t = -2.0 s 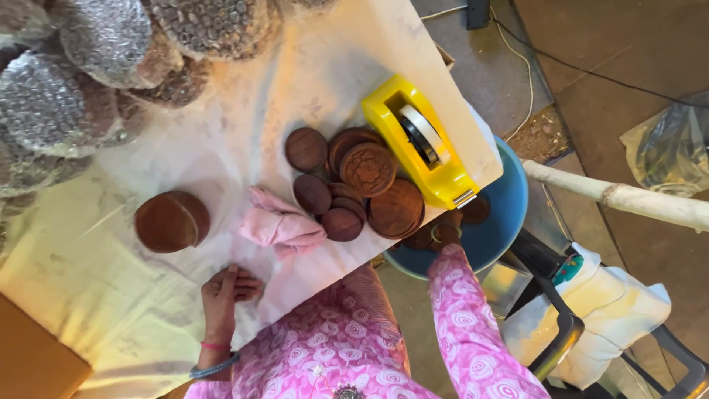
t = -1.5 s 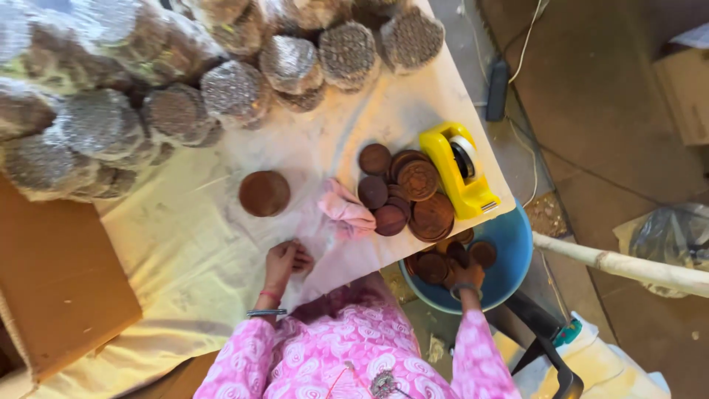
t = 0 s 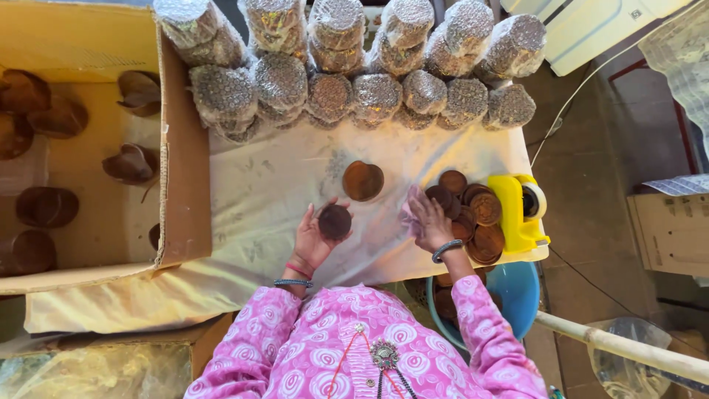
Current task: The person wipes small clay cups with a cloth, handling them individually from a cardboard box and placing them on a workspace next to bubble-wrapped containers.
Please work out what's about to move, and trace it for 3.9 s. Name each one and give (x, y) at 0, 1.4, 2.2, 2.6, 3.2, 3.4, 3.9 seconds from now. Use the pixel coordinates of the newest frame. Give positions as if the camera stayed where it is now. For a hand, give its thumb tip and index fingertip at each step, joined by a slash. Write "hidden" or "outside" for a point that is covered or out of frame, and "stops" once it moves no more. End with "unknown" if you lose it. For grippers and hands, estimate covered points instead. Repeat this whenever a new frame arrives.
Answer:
pink cloth: (411, 215) (325, 200) (334, 214) (319, 218) (341, 215) (355, 206) (328, 204)
right hand: (417, 231)/(409, 198) (328, 224)/(314, 200) (334, 219)/(335, 195) (324, 229)/(317, 207) (342, 205)/(344, 194) (375, 181)/(371, 172) (328, 214)/(327, 194)

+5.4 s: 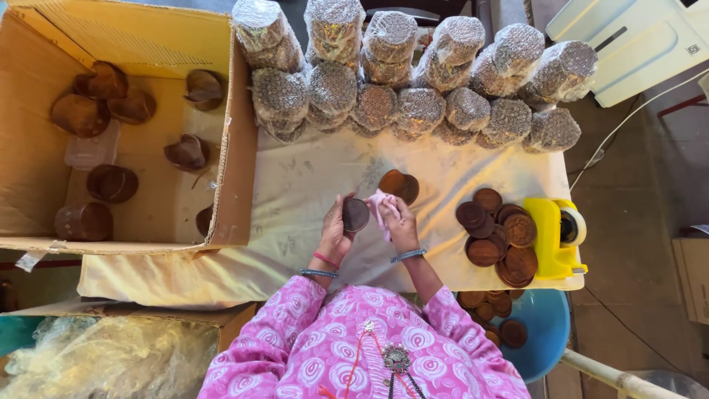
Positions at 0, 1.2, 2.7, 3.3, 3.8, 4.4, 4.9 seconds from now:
pink cloth: (381, 207) (367, 214) (343, 227) (353, 226) (344, 225) stops
right hand: (381, 206)/(378, 198) (367, 215)/(366, 213) (347, 238)/(333, 219) (351, 228)/(350, 208) (344, 234)/(339, 214) stops

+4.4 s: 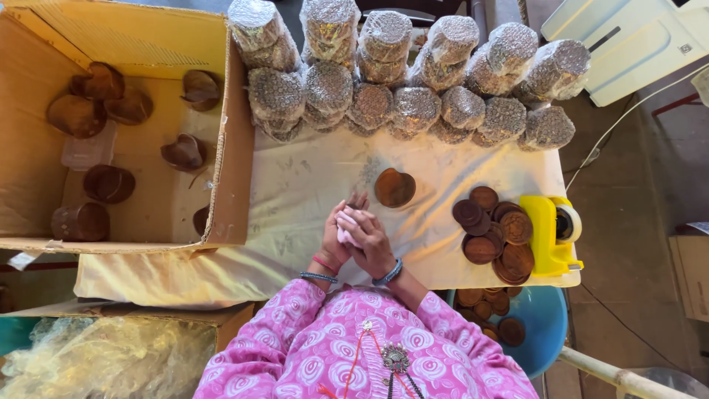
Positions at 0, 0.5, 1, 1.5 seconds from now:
pink cloth: (346, 229) (347, 225) (347, 234) (383, 235)
small dark brown round disc: hidden hidden (350, 211) (361, 231)
left hand: (338, 200)/(356, 188) (342, 203)/(358, 197) (330, 198)/(357, 191) (362, 211)/(363, 221)
right hand: (344, 239)/(339, 217) (345, 237)/(341, 212) (348, 243)/(338, 223) (376, 239)/(378, 233)

